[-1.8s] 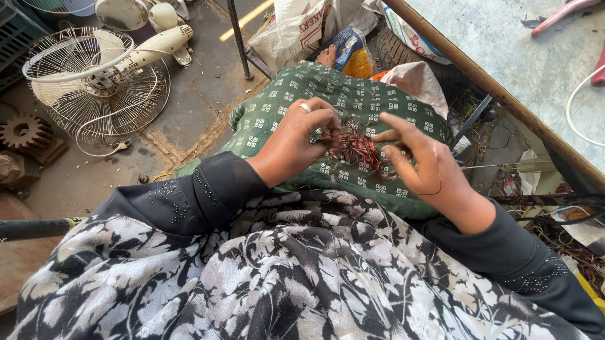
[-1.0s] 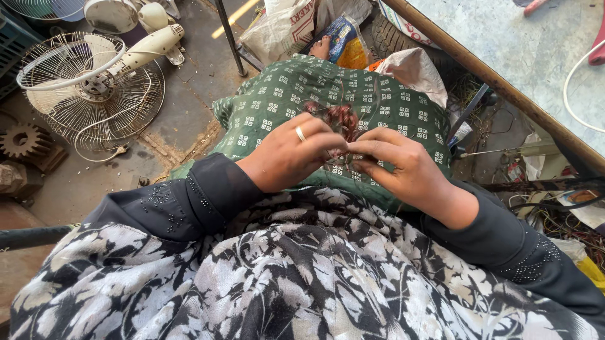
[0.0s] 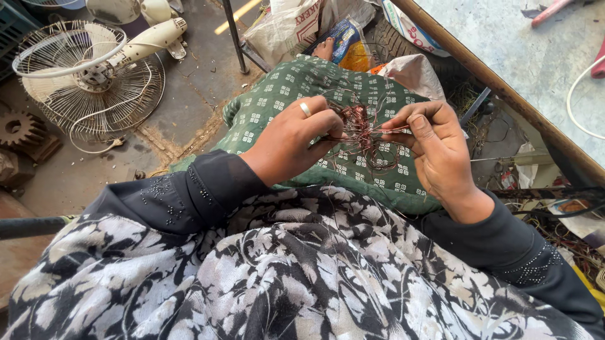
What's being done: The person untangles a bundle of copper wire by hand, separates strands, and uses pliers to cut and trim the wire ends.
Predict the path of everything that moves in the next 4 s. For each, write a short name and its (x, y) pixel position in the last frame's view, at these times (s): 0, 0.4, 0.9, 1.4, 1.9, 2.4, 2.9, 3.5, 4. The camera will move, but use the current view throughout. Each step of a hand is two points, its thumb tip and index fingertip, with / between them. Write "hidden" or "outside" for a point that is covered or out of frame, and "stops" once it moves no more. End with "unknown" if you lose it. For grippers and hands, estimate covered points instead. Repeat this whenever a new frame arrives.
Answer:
tangled copper wire bundle: (360, 132) (354, 138) (361, 141) (363, 145) (362, 140) (366, 138) (353, 141) (345, 137) (352, 139)
left hand: (334, 142)/(334, 134) (331, 145)/(338, 131) (337, 154)/(347, 137) (348, 198)/(337, 171) (339, 171)/(364, 169) (342, 197)/(365, 192) (331, 192)/(333, 191) (344, 191)/(331, 154) (346, 178)/(359, 148)
right hand: (421, 117)/(414, 118) (395, 140)/(388, 132) (390, 145)/(385, 135) (385, 153)/(379, 128) (378, 145)/(382, 124) (434, 98)/(427, 102) (431, 112)/(436, 88) (358, 183)/(343, 172) (379, 165)/(371, 155)

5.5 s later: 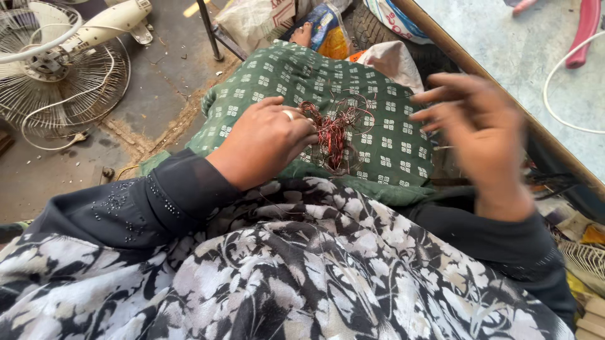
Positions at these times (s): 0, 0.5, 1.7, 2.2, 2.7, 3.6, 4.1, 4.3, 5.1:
tangled copper wire bundle: (332, 132) (338, 142) (338, 140) (337, 140) (337, 143) (338, 136) (340, 149) (341, 147) (361, 117)
pliers with pink and red handles: (565, 9) (565, 9) (572, 27) outside hidden (355, 185) (373, 163) (372, 157) (382, 162)
left hand: (314, 142)/(308, 136) (323, 126)/(317, 111) (313, 142)/(326, 104) (320, 144)/(312, 117) (313, 137)/(311, 128) (313, 121)/(316, 115) (323, 123)/(320, 123) (331, 125)/(325, 128) (343, 147)/(348, 122)
right hand: (441, 106)/(439, 82) (574, 32)/(593, 8) (576, 40)/(586, 31) (575, 17)/(585, 8) outside (391, 163)/(343, 179) (380, 177)/(350, 177) (372, 181)/(353, 175) (368, 180)/(366, 159)

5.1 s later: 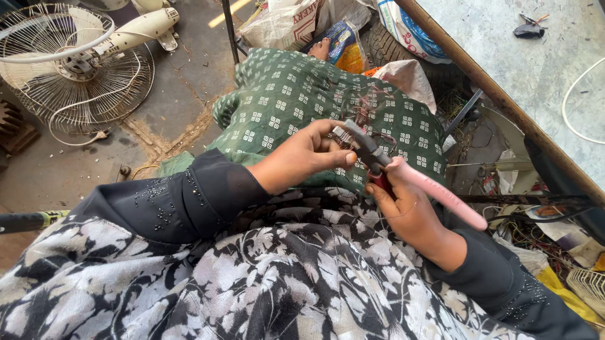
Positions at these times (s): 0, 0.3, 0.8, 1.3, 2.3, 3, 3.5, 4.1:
tangled copper wire bundle: (367, 127) (359, 125) (356, 127) (354, 127) (348, 123) (351, 118) (359, 139) (343, 136)
pliers with pink and red handles: (388, 170) (371, 178) (377, 178) (379, 178) (372, 192) (369, 186) (377, 186) (387, 194)
left hand: (349, 155)/(354, 132) (338, 150)/(355, 124) (343, 148)/(339, 127) (347, 152)/(343, 147) (349, 166)/(340, 158) (348, 162)/(339, 152) (348, 151)/(348, 144) (304, 94)/(306, 96)
right hand: (372, 189)/(371, 168) (386, 196)/(369, 161) (380, 208)/(365, 165) (387, 193)/(360, 177) (364, 216)/(353, 177) (353, 198)/(352, 193) (370, 202)/(354, 205) (390, 216)/(354, 192)

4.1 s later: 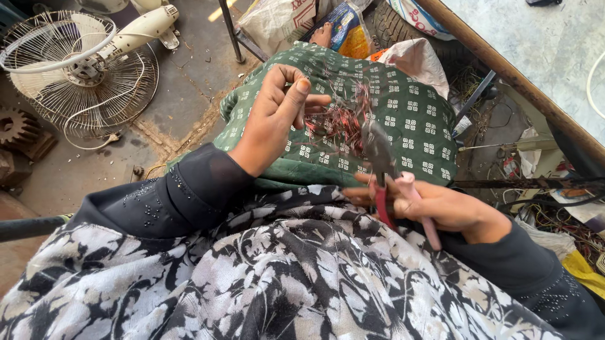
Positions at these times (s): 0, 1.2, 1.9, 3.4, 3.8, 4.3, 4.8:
tangled copper wire bundle: (344, 125) (332, 140) (351, 140) (352, 135) (349, 140) (361, 147) (350, 137)
pliers with pink and red handles: (393, 183) (369, 173) (401, 150) (416, 141) (420, 142) (419, 140) (440, 137)
left hand: (302, 81)/(304, 84) (302, 55)/(306, 60) (337, 172)/(334, 160) (331, 125)/(298, 135) (340, 131)/(307, 134) (349, 160)/(345, 128) (332, 133)/(323, 117)
right hand: (395, 207)/(359, 182) (358, 182)/(355, 157) (379, 163)/(384, 140) (382, 154)/(390, 134) (388, 151)/(398, 133) (387, 151)/(397, 132) (405, 146)/(415, 127)

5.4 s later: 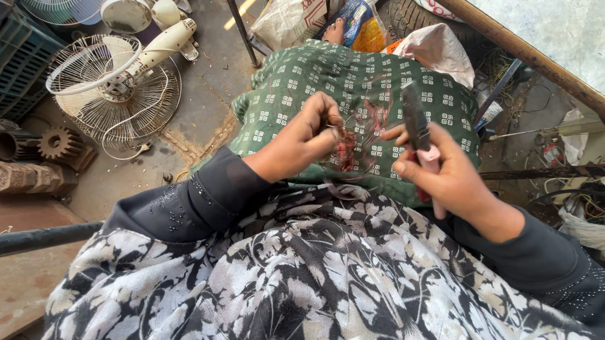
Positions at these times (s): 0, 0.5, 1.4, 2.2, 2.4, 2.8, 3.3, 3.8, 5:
tangled copper wire bundle: (354, 142) (341, 148) (390, 170) (365, 146) (363, 158) (370, 143) (365, 144) (348, 143) (344, 123)
pliers with pink and red handles: (425, 153) (582, 0) outside stops
left hand: (337, 134)/(335, 120) (335, 138)/(341, 127) (344, 218)/(375, 217) (335, 166)/(349, 122) (322, 133)/(337, 113) (326, 136)/(338, 119) (322, 126)/(330, 128) (318, 112)/(319, 119) (298, 90)/(307, 92)
right hand: (400, 163)/(402, 138) (547, 19)/outside (377, 132)/(370, 121) (381, 134)/(368, 101) (365, 141)/(360, 138) (382, 111)/(393, 71) (417, 125)/(405, 144) (448, 102)/(449, 93) (426, 151)/(435, 140)

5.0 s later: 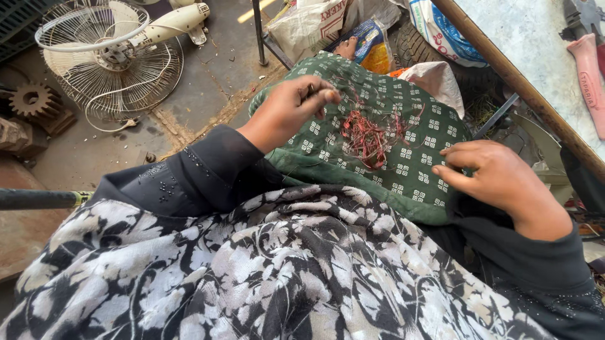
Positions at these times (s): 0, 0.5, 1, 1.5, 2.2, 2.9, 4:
tangled copper wire bundle: (367, 135) (363, 138) (364, 142) (368, 134) (364, 127) (397, 147) (408, 138)
left hand: (331, 94)/(337, 98) (340, 133)/(333, 134) (331, 181)/(330, 172) (347, 144)/(348, 145) (304, 77)/(309, 80) (321, 87)/(323, 85) (350, 129)/(349, 124)
right hand: (434, 175)/(443, 167) (514, 113)/(522, 113) (570, 91)/(566, 80) (379, 182)/(362, 165) (401, 194)/(415, 190) (515, 135)/(518, 131) (344, 150)/(348, 105)

